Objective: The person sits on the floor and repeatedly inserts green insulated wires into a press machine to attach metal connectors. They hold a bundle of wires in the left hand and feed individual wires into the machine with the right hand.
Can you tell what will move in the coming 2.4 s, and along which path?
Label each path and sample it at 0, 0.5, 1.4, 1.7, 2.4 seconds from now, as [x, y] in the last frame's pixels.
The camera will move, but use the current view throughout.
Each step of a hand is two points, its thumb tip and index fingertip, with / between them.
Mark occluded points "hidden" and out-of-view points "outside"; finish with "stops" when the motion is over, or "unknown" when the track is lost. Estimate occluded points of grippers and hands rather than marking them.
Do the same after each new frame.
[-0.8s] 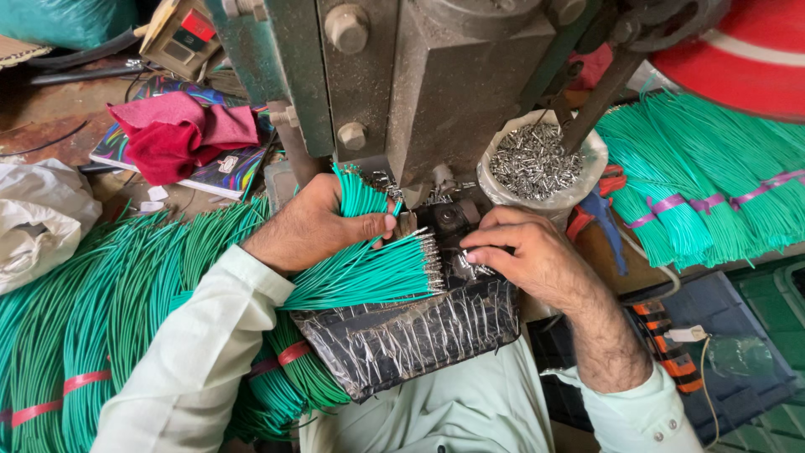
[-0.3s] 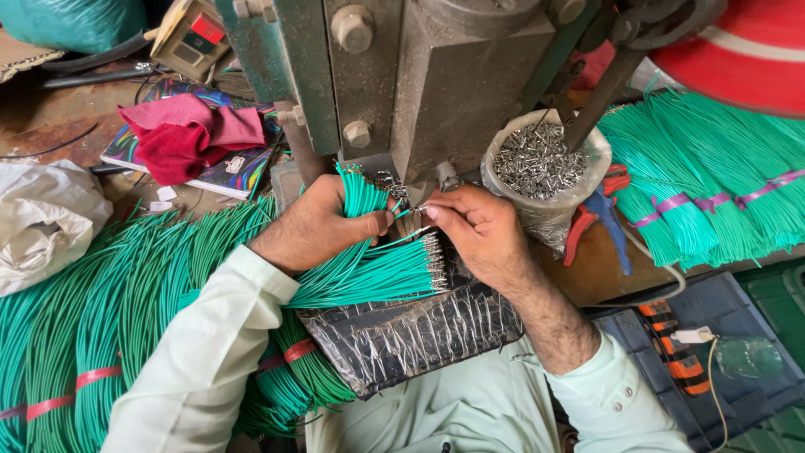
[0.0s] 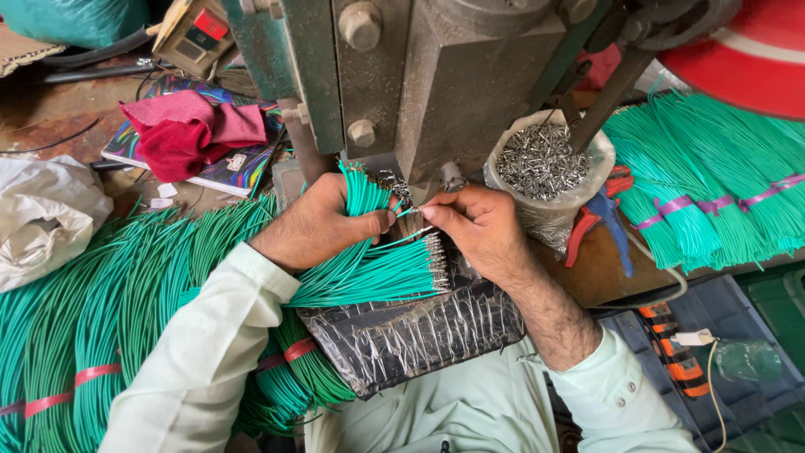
single green wire: [401, 214] [413, 235] hidden hidden hidden
small metal connector: [418, 209] [432, 232] hidden hidden hidden
right hand: [431, 212]/[428, 207] [455, 238]/[445, 227] [434, 209]/[428, 204] [428, 210]/[424, 202] [486, 256]/[490, 254]

